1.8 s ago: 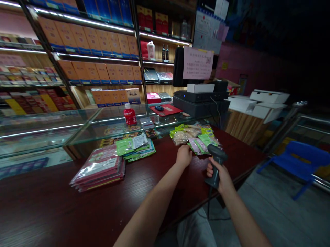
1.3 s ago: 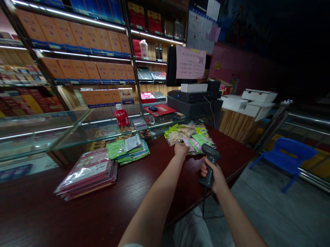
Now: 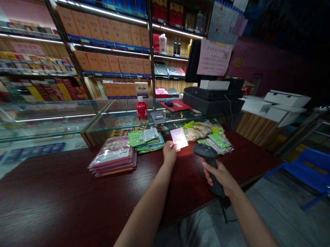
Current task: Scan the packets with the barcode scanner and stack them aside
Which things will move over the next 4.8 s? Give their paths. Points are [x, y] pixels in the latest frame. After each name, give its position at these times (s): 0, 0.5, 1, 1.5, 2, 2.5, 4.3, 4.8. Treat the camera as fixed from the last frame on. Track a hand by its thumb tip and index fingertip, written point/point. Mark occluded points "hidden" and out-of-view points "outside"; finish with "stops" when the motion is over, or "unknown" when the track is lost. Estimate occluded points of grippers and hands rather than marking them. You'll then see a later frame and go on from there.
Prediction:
dark gray barcode scanner: [210, 163] [212, 154] [210, 152] [209, 153] [209, 154] [209, 154] [236, 163] [218, 163]
small pink packet: [179, 139] [179, 138] [179, 139] [145, 129] [136, 138] [134, 137] stops
left hand: [178, 144]/[175, 145] [178, 143]/[175, 145] [178, 144]/[175, 145] [144, 135]/[144, 135] [136, 143]/[130, 138] [137, 144]/[136, 141] unknown
right hand: [202, 163]/[204, 165] [208, 152]/[206, 153] [207, 148]/[204, 151] [206, 150]/[204, 152] [205, 151]/[204, 152] [206, 151]/[204, 152] [230, 158]/[230, 160] [211, 161]/[211, 161]

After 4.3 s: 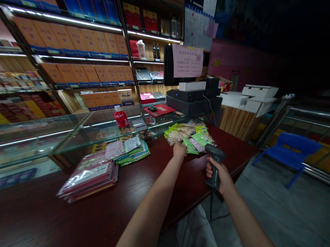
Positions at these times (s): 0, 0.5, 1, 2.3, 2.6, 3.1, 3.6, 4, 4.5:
dark gray barcode scanner: [215, 162] [198, 165] [183, 170] [184, 152] [184, 152] [184, 152] [184, 152] [198, 152] [212, 154]
small green packet: hidden [164, 145] [160, 146] [134, 144] [130, 147] stops
right hand: [209, 158]/[210, 160] [191, 165]/[192, 164] [175, 171]/[180, 171] [178, 152]/[179, 151] [178, 152]/[180, 152] [178, 152]/[180, 151] [178, 152]/[180, 151] [191, 151]/[193, 152] [208, 152]/[208, 152]

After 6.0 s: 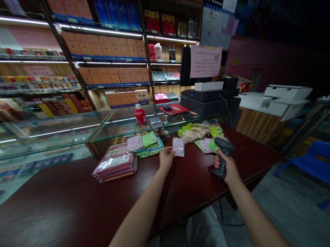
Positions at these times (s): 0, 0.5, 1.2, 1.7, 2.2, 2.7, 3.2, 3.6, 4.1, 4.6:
dark gray barcode scanner: [223, 153] [195, 164] [198, 151] [200, 151] [200, 152] [200, 152] [199, 152] [206, 151] [229, 153] [242, 154]
small pink packet: [178, 147] [169, 143] [169, 144] [167, 142] [136, 141] stops
small green packet: [213, 145] [213, 145] [213, 145] [213, 145] [213, 145] [213, 145] [213, 145] [213, 145] [213, 145] [222, 147]
left hand: [176, 151]/[174, 149] [168, 149]/[166, 150] [168, 149]/[166, 150] [165, 148]/[164, 149] [133, 144]/[132, 142] [140, 149]/[137, 142] [143, 146]/[140, 139] [171, 147]/[171, 140] [202, 152]/[203, 148] [222, 149]/[216, 140]
right hand: [218, 151]/[218, 152] [188, 165]/[191, 164] [191, 150]/[194, 151] [193, 150]/[196, 151] [194, 150]/[196, 151] [193, 150]/[196, 152] [193, 150]/[196, 152] [199, 149]/[202, 151] [222, 151]/[224, 152] [235, 151]/[236, 151]

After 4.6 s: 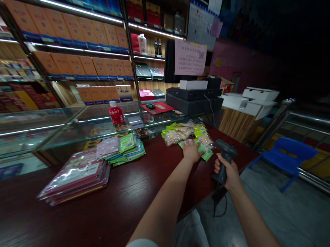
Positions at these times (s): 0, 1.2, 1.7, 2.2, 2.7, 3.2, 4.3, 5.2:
dark gray barcode scanner: [224, 158] [190, 158] [190, 160] [190, 160] [186, 163] [180, 167] [184, 165] [189, 161]
small green packet: [205, 152] [166, 161] [167, 159] [168, 159] [152, 148] [149, 147] [123, 145] [125, 144]
small pink packet: hidden [153, 157] [142, 166] stops
small green packet: hidden [174, 157] [167, 159] stops
left hand: [205, 152]/[200, 142] [170, 168]/[159, 156] [165, 165]/[159, 160] [166, 163]/[161, 162] [152, 153]/[148, 157] [148, 153]/[145, 157] [121, 148]/[119, 148] [149, 155]/[149, 153]
right hand: [217, 155]/[218, 155] [186, 155]/[187, 156] [185, 158]/[186, 158] [185, 158]/[186, 158] [182, 162]/[180, 160] [177, 169]/[176, 168] [180, 164]/[179, 165] [184, 160]/[184, 160]

